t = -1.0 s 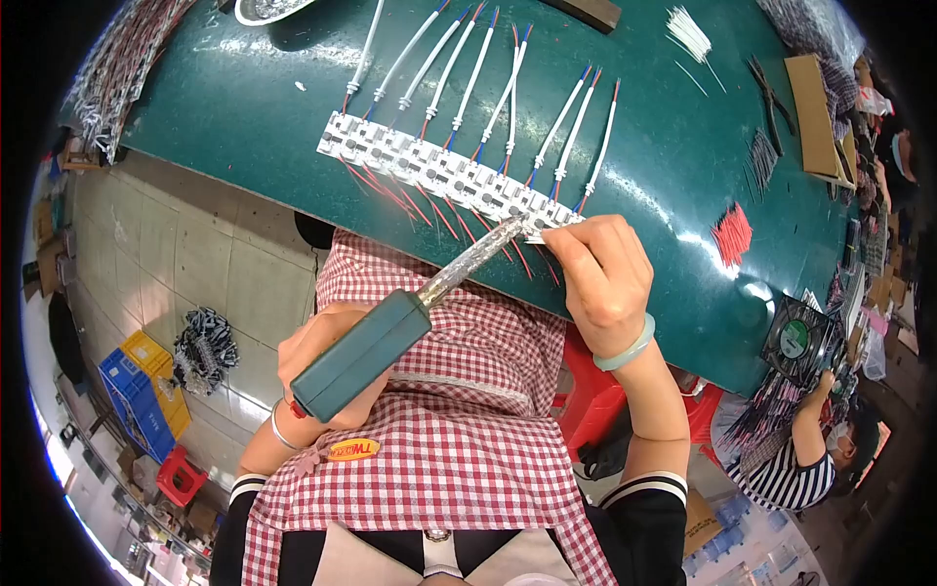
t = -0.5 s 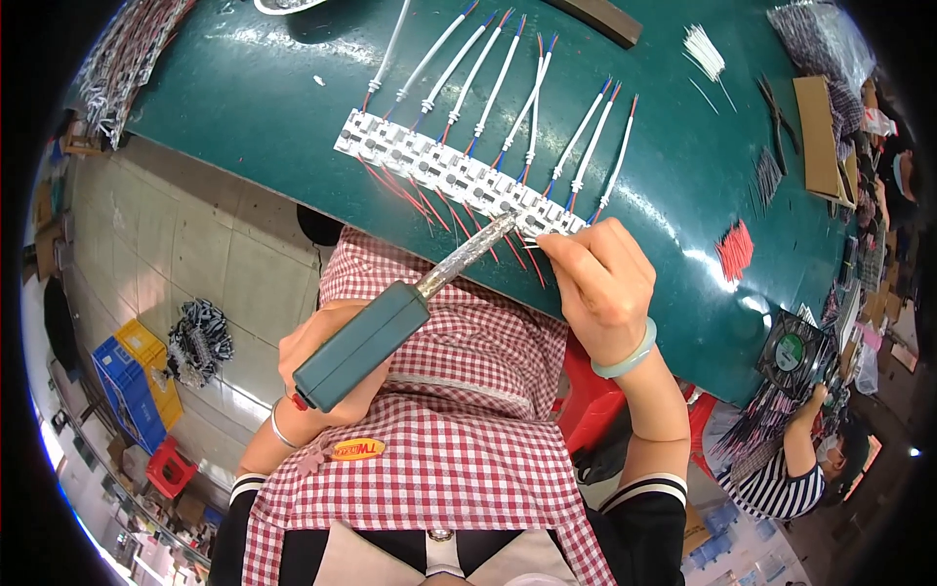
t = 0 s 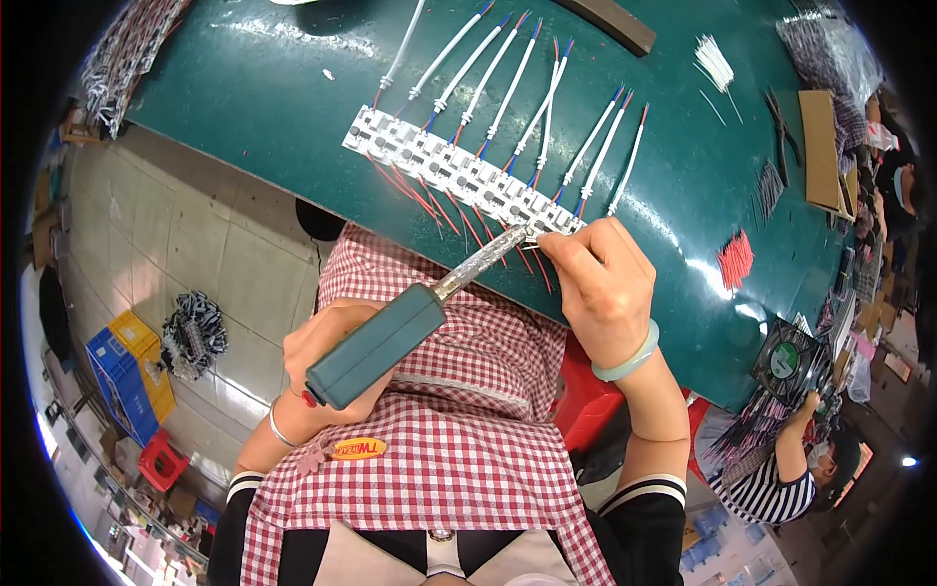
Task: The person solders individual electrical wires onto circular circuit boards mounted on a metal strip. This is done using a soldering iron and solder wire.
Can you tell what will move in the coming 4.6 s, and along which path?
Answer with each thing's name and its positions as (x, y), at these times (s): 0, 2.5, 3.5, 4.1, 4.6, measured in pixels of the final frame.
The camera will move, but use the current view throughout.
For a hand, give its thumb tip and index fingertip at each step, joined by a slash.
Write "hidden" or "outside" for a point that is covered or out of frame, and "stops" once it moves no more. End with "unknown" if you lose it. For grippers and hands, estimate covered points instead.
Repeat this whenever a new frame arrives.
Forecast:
green soldering gun: (398, 328) (376, 335) (366, 318) (373, 315) (347, 324)
small bunch of short white wires: (533, 242) (520, 230) (497, 222) stops
left hand: (392, 343)/(388, 319) (376, 342)/(368, 323) (361, 333)/(356, 308) (364, 332)/(354, 310) (347, 337)/(342, 314)
right hand: (560, 254)/(552, 240) (535, 240)/(536, 226) (526, 231)/(517, 220) (518, 225)/(514, 214) (516, 227)/(517, 217)

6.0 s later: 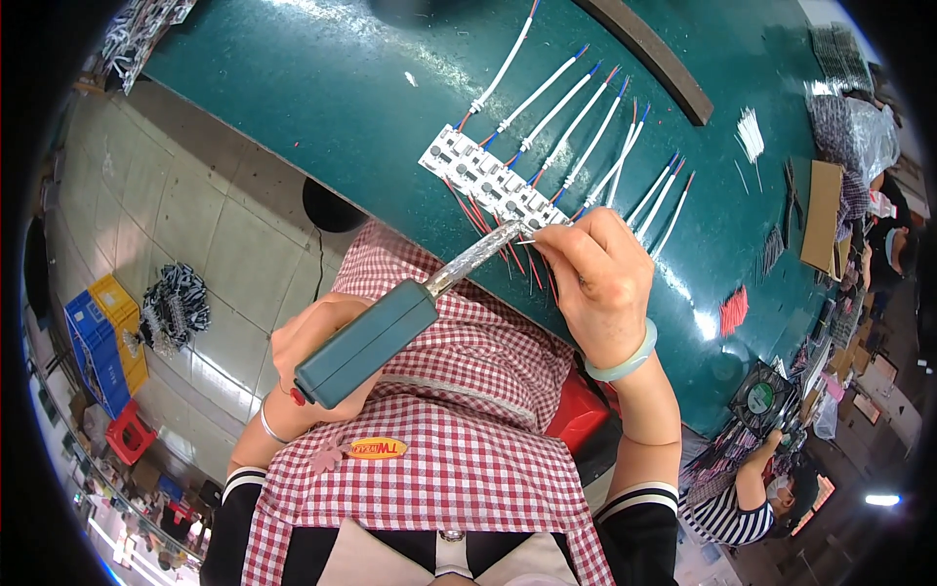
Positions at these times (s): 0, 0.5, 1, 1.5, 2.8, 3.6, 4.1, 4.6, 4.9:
green soldering gun: (391, 325) (398, 323) (377, 326) (361, 317) (352, 321) (353, 308) (361, 309) (330, 306) (284, 285)
small bunch of short white wires: (527, 239) (528, 238) (528, 239) (511, 224) (514, 221) (495, 205) (493, 205) hidden hidden
left hand: (380, 338)/(373, 316) (377, 342)/(373, 320) (374, 334)/(368, 313) (362, 331)/(352, 299) (354, 331)/(344, 300) (350, 320)/(343, 295) (350, 321)/(343, 301) (344, 331)/(339, 307) (317, 314)/(297, 271)
right hand: (546, 245)/(549, 236) (545, 245)/(550, 237) (549, 244)/(552, 237) (532, 231)/(536, 222) (535, 229)/(531, 217) (514, 214)/(515, 209) (513, 211)/(516, 208) (523, 213)/(524, 209) (719, 200)/(719, 201)

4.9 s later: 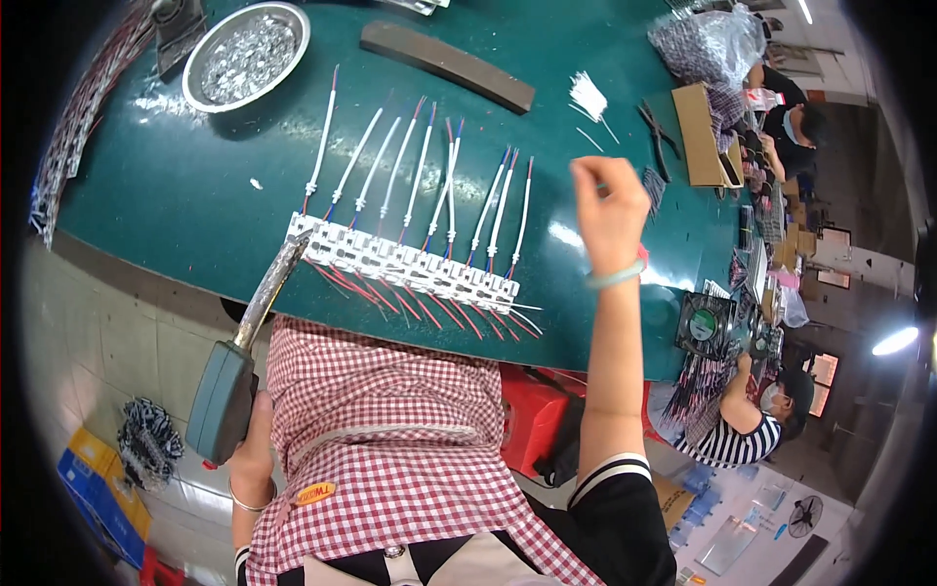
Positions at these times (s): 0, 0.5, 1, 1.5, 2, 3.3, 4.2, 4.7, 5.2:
green soldering gun: (227, 381) (244, 374) (262, 371) (268, 367) (260, 374) (229, 369) (207, 343) (287, 124) (206, 145)
circuit board strip with white cables: (401, 265) (401, 265) (401, 265) (401, 265) (401, 265) (425, 233) (583, 146) (445, 211) (364, 233)
single short white wire: (589, 139) (481, 163) (327, 247) (332, 251) (333, 250) hidden hidden hidden hidden
left hand: (261, 398)/(234, 366) (274, 390)/(258, 372) (273, 390)/(261, 375) (274, 387)/(263, 377) (271, 390)/(259, 377) (259, 385)/(242, 368) (247, 355)/(218, 326) (401, 191)/(358, 130) (302, 193)/(269, 137)
right hand: (576, 169)/(577, 170) (501, 172)/(505, 169) (362, 245)/(360, 242) (368, 251)/(363, 244) (369, 250)/(366, 245) (454, 269)/(462, 205) (608, 156)/(618, 132) (489, 225)/(489, 211) (453, 296)/(462, 286)

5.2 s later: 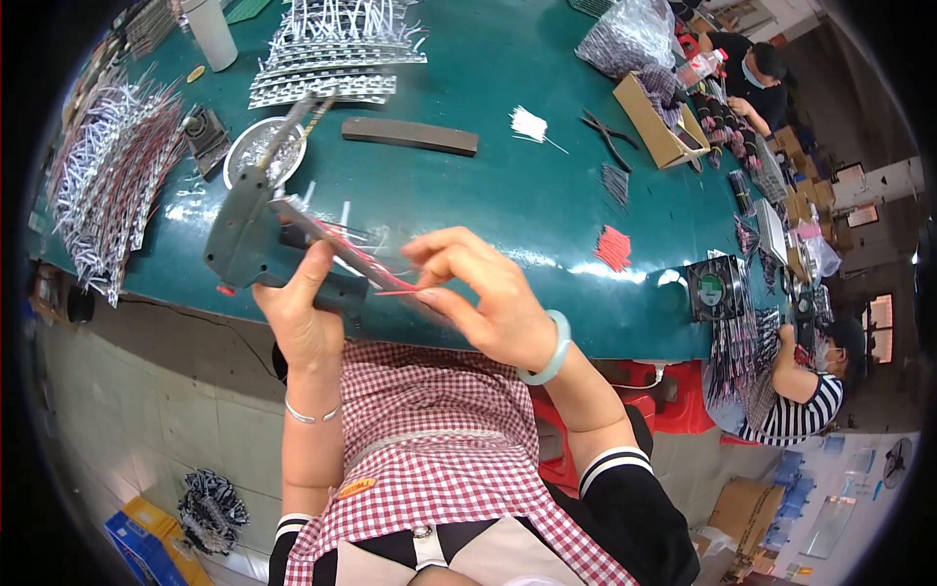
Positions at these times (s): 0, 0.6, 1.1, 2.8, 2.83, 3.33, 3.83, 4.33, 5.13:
green soldering gun: (246, 220) (221, 254) (130, 442) (82, 363) (84, 356) (147, 351) (175, 329) (197, 323) (304, 384)
circuit board strip with white cables: (359, 262) (320, 272) (59, 215) hidden hidden hidden hidden hidden hidden
circuit board strip with white cables: hidden hidden hidden (367, 288) (368, 287) (379, 294) (382, 289) stops
small bunch of short red wires: hidden hidden hidden hidden hidden hidden hidden (603, 251) (556, 272)
left hand: (314, 243)/(287, 212) (288, 273)/(253, 238) (151, 415)/(136, 412) (128, 374)/(105, 336) (129, 371)/(107, 331) (203, 376)/(178, 334) (232, 366)/(210, 324) (250, 361)/(226, 318) (351, 421)/(327, 374)
right hand: (432, 296)/(434, 286) (387, 336)/(368, 286) (119, 144)/(87, 142) (441, 317)/(436, 289) (436, 328)/(433, 299) (460, 302)/(457, 294) (448, 315)/(441, 300) (614, 245)/(615, 234) (569, 280)/(563, 271)

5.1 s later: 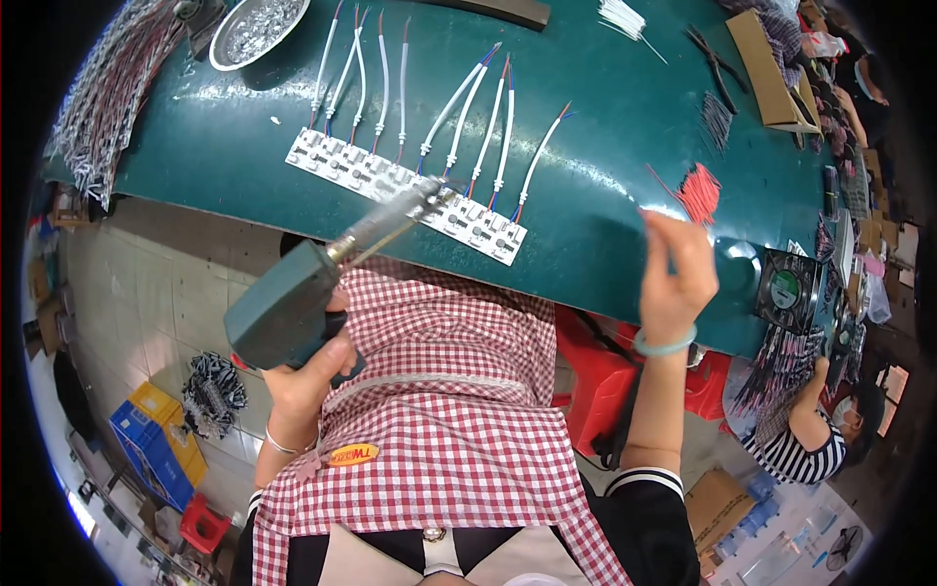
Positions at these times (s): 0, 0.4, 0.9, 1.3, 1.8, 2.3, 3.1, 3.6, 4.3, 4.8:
green soldering gun: (290, 297) (378, 344) (397, 355) (399, 354) (383, 360) (373, 358) (389, 352) (373, 358) (369, 359) (356, 353)
small bunch of short red wires: (643, 212) (521, 274) (520, 276) (520, 276) (524, 275) (513, 278) stops
left hand: (342, 349)/(321, 286) (391, 371)/(385, 348) (394, 369)/(391, 352) (398, 364)/(391, 344) (387, 368)/(385, 352) (374, 367)/(373, 351) (383, 367)/(374, 349) (377, 363)/(373, 346) (373, 364)/(371, 353) (366, 362)/(363, 344)
right hand: (654, 228)/(654, 215) (539, 281)/(539, 274) (537, 292)/(539, 274) (542, 288)/(536, 273) (545, 293)/(544, 274) (532, 287)/(527, 276) (526, 288)/(523, 273) (531, 286)/(523, 273) (530, 287)/(526, 275) (522, 289)/(524, 271)

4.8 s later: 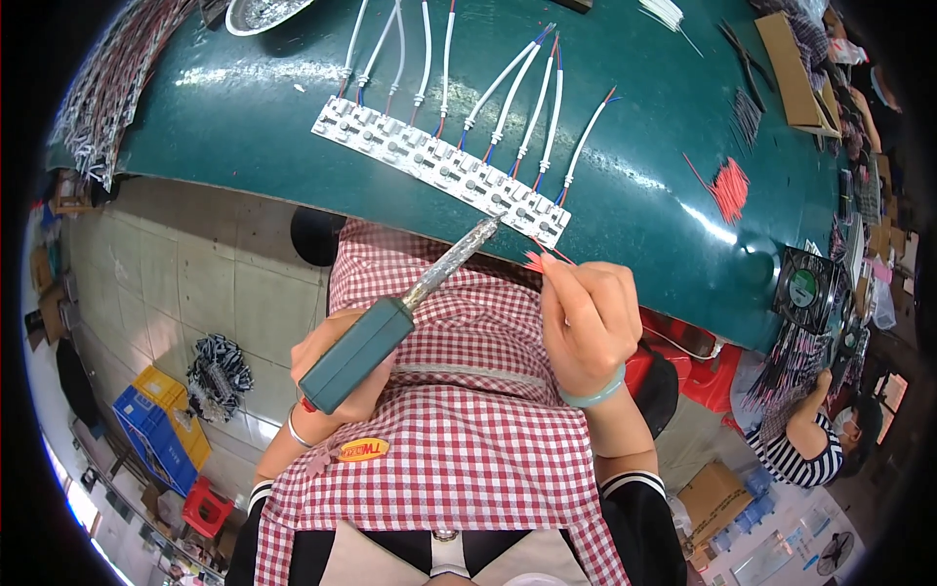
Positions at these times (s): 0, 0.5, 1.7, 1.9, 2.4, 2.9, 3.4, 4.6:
green soldering gun: (373, 337) (385, 333) (364, 338) (367, 333) (379, 330) (360, 334) (363, 330) (344, 329)
small bunch of short red wires: (534, 262) (510, 237) (505, 239) (493, 227) (492, 226) (499, 225) (479, 215) (465, 208)
left hand: (383, 346)/(382, 328) (392, 344)/(382, 319) (374, 344)/(369, 324) (372, 341)/(369, 322) (376, 342)/(371, 324) (370, 342)/(365, 320) (366, 339)/(360, 318) (356, 338)/(350, 314)
right hand: (550, 273)/(556, 255) (525, 255)/(524, 234) (522, 250)/(519, 233) (511, 244)/(505, 227) (510, 242)/(504, 224) (517, 241)/(511, 224) (500, 230)/(492, 212) (486, 224)/(475, 206)

